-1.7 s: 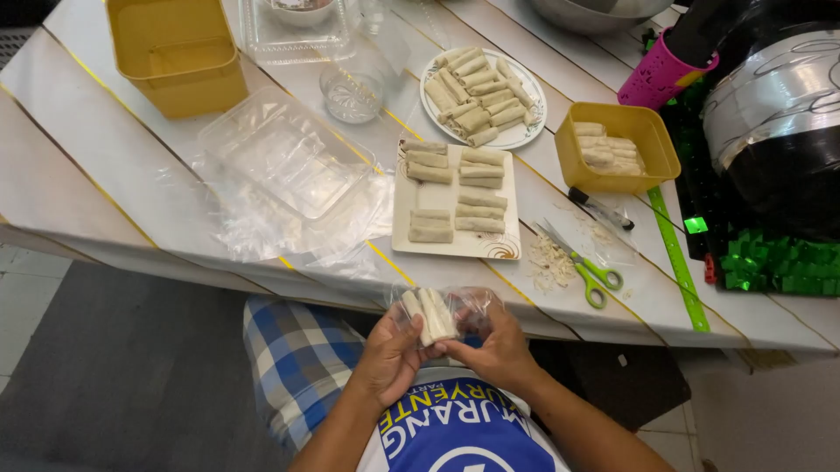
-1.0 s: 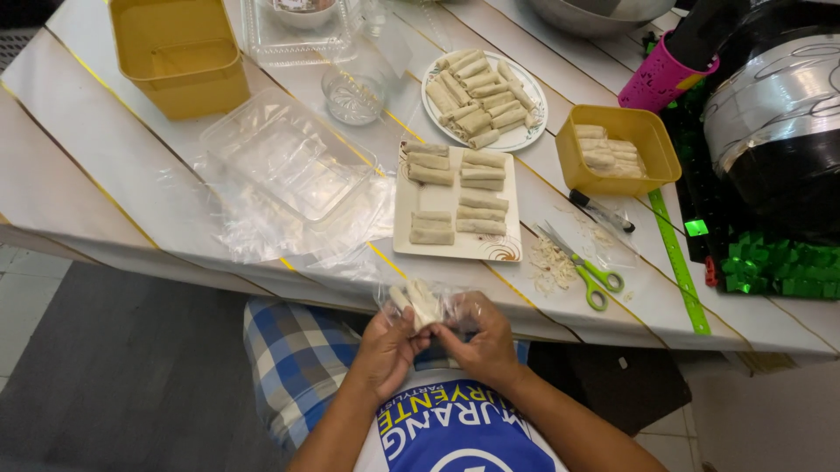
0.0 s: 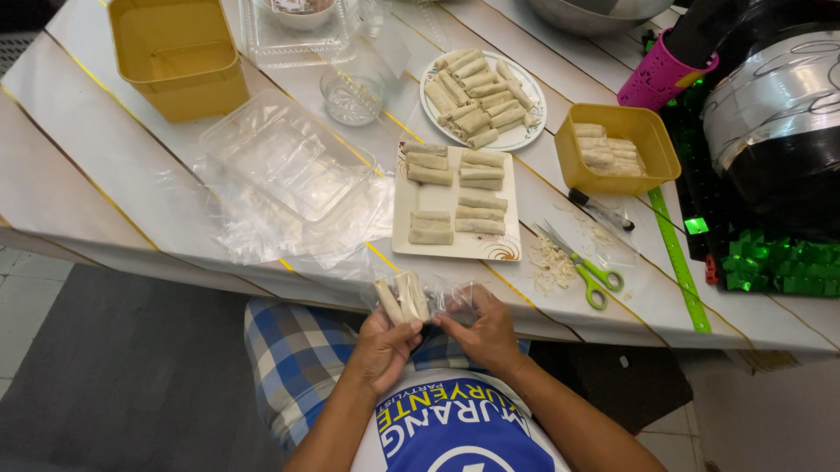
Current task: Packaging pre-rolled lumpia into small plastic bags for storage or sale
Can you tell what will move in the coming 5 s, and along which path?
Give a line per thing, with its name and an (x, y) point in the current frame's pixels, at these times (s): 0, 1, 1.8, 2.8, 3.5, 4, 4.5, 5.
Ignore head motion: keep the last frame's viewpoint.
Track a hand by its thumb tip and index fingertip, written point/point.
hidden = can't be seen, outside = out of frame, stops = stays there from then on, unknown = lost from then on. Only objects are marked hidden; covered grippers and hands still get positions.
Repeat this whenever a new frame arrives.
clear plastic bag of lumpia: (415, 302) (416, 313) (418, 314) (417, 316) (419, 316) (425, 303) (425, 285) (431, 322)
left hand: (421, 325)/(409, 290) (403, 303)/(418, 310) (404, 310)/(415, 301) (404, 311)/(416, 302) (387, 304)/(421, 298) (389, 304)/(414, 294) (412, 316)/(416, 318) (396, 316)/(389, 268)
right hand: (436, 318)/(454, 310) (434, 334)/(428, 329) (435, 338)/(426, 309) (424, 351)/(423, 306) (436, 331)/(457, 331) (439, 334)/(443, 284) (449, 286)/(437, 256) (461, 315)/(427, 298)

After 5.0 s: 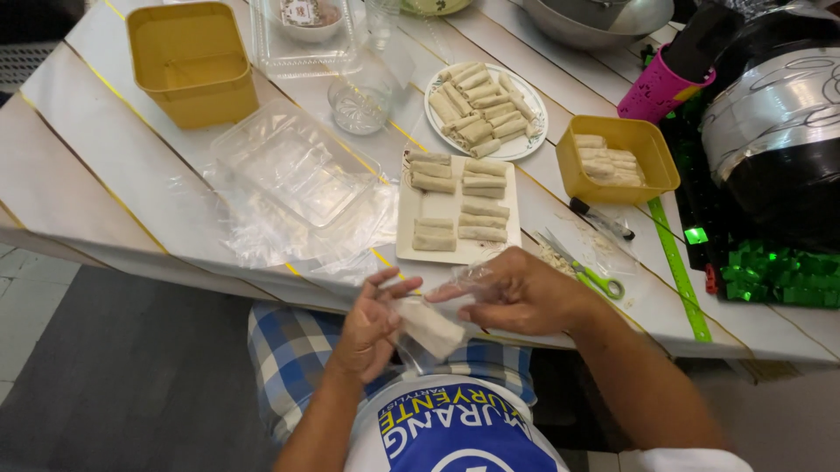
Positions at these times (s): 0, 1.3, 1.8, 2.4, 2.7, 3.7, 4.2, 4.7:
clear plastic bag of lumpia: (433, 323) (458, 275) (455, 254) (462, 257) (468, 257) (464, 278) (499, 273) (499, 277)
left hand: (399, 317)/(392, 271) (450, 217)/(449, 223) (425, 237)/(424, 241) (452, 245)/(451, 244) (473, 242)/(469, 244) (484, 234)/(471, 234) (456, 285)/(438, 266) (457, 281)/(454, 282)
right hand: (463, 314)/(430, 297) (464, 301)/(466, 273) (472, 272)/(477, 246) (485, 279)/(486, 249) (486, 285)/(486, 256) (485, 265)/(474, 269) (507, 248)/(504, 254) (510, 253)/(507, 257)

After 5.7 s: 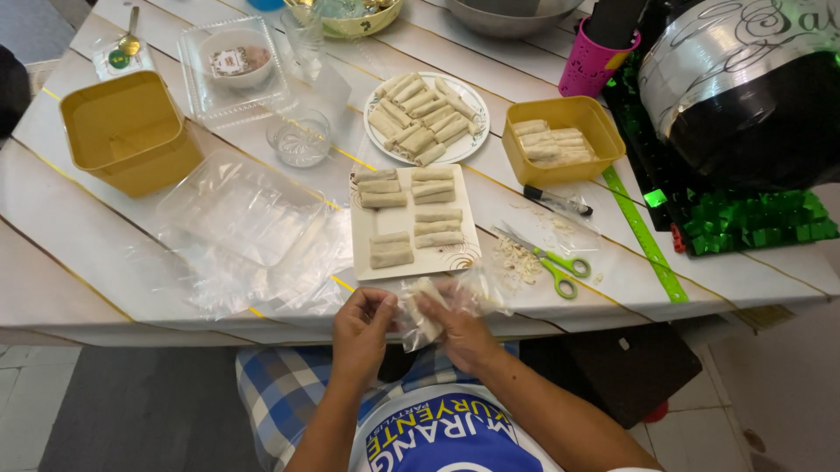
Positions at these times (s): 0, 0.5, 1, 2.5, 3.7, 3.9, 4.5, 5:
clear plastic bag of lumpia: (436, 307) (430, 310) (423, 316) (391, 272) (373, 276) (373, 279) (373, 305) (357, 317)
left hand: (393, 298)/(393, 303) (406, 320)/(396, 322) (386, 314)/(385, 324) (377, 292)/(363, 284) (367, 304)/(351, 281) (366, 314)/(348, 284) (362, 317)/(376, 297) (335, 341)/(338, 300)
right hand: (419, 299)/(425, 292) (427, 300)/(428, 292) (407, 324)/(413, 306) (423, 273)/(450, 234) (401, 251)/(417, 253) (402, 237)/(410, 237) (340, 246)/(345, 250) (393, 240)/(410, 240)

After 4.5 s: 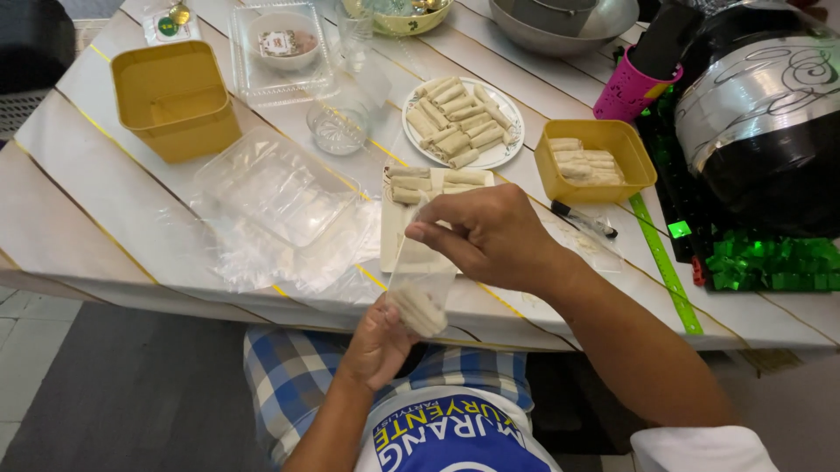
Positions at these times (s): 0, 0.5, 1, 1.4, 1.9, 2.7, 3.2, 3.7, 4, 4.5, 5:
clear plastic bag of lumpia: (420, 291) (399, 302) (407, 305) (409, 305) (408, 310) (401, 313) (405, 324) (408, 337) (412, 343) (412, 345) (409, 333)
left hand: (397, 304)/(411, 286) (372, 324)/(376, 284) (390, 307)/(398, 288) (381, 302)/(381, 283) (394, 316)/(386, 286) (394, 326)/(384, 292) (397, 338)/(383, 307) (396, 348)/(387, 329) (399, 348)/(394, 327) (391, 345)/(402, 335) (372, 334)/(393, 319)
right hand: (414, 226)/(417, 231) (451, 229)/(465, 232) (471, 255)/(463, 253) (422, 345)/(436, 271) (429, 312)/(446, 261) (435, 276)/(440, 244) (472, 293)/(471, 262) (471, 299)/(458, 297) (470, 304)/(457, 306) (468, 303)/(454, 300) (474, 290)/(458, 271)

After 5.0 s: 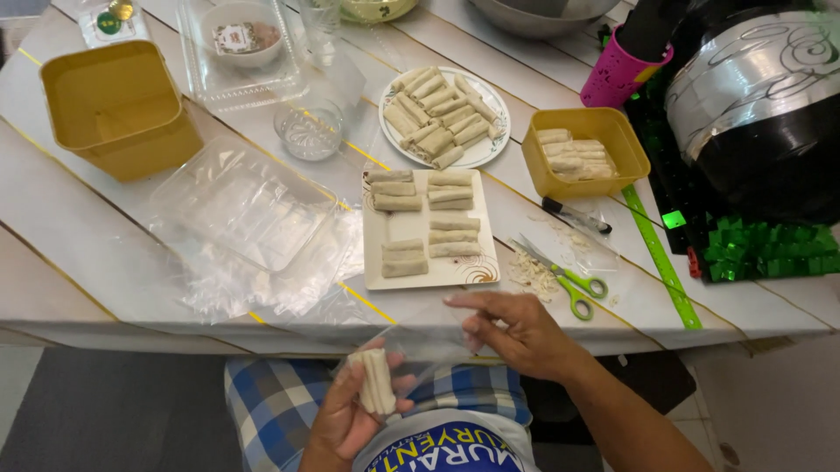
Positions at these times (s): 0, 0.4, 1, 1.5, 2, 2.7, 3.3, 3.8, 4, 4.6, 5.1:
clear plastic bag of lumpia: (399, 367) (388, 357) (391, 354) (391, 357) (379, 361) (359, 355) (357, 356) (358, 356) (361, 355) (365, 360) (369, 354)
single lumpia roll: (454, 249) (454, 249) (454, 249) (454, 249) (454, 249) (454, 249) (449, 256) (466, 256) (460, 279) (433, 304) (421, 306)
left hand: (359, 366)/(382, 344) (367, 361)/(376, 339) (335, 351)/(377, 334) (321, 356)/(375, 333) (305, 364)/(354, 341) (288, 361)/(332, 338) (288, 363)/(332, 340) (289, 361)/(332, 338) (292, 360)/(333, 340) (299, 363)/(342, 343) (303, 358)/(345, 336)
right hand: (467, 325)/(448, 303) (463, 312)/(450, 293) (474, 322)/(468, 304) (482, 313)/(478, 301) (488, 303)/(480, 298) (456, 259)/(463, 251) (455, 264)/(460, 253) (471, 263)/(472, 260) (472, 280)/(467, 277) (446, 305)/(445, 302) (444, 296)/(434, 302)

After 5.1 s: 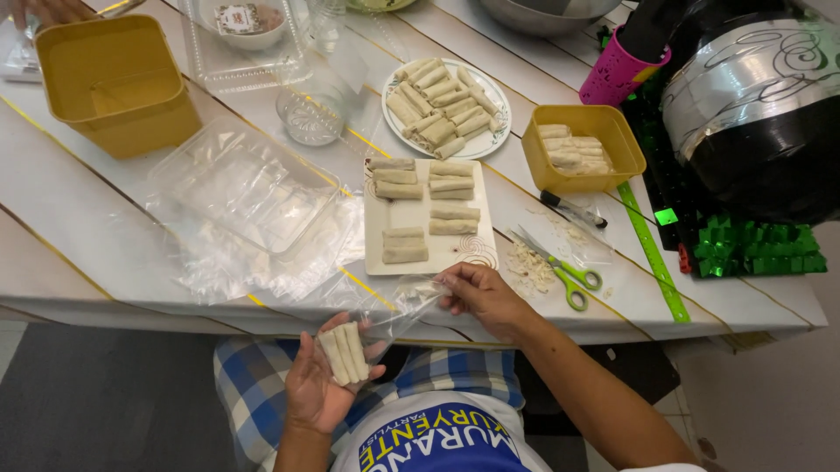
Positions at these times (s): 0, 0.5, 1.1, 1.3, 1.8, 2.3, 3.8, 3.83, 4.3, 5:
clear plastic bag of lumpia: (370, 333) (369, 340) (368, 338) (369, 338) (363, 337) (360, 342) (367, 347) (367, 347) (360, 343) (344, 331)
single lumpia roll: (421, 290) (417, 295) (408, 297) (406, 298) (405, 298) (400, 301) (398, 322) (398, 323) (390, 314) (382, 297)
left hand: (305, 335)/(346, 316) (306, 342)/(344, 326) (308, 342)/(345, 326) (308, 341)/(346, 324) (300, 343)/(340, 323) (303, 347)/(340, 331) (311, 347)/(352, 329) (310, 347)/(352, 329) (303, 345)/(344, 325) (281, 339)/(323, 314)
right hand: (446, 278)/(436, 284) (437, 303)/(438, 297) (436, 302)/(438, 300) (437, 298)/(438, 299) (436, 295)/(435, 297) (432, 313)/(429, 314) (436, 320)/(427, 319) (436, 320)/(427, 319) (431, 309)/(421, 300) (418, 287)/(406, 271)

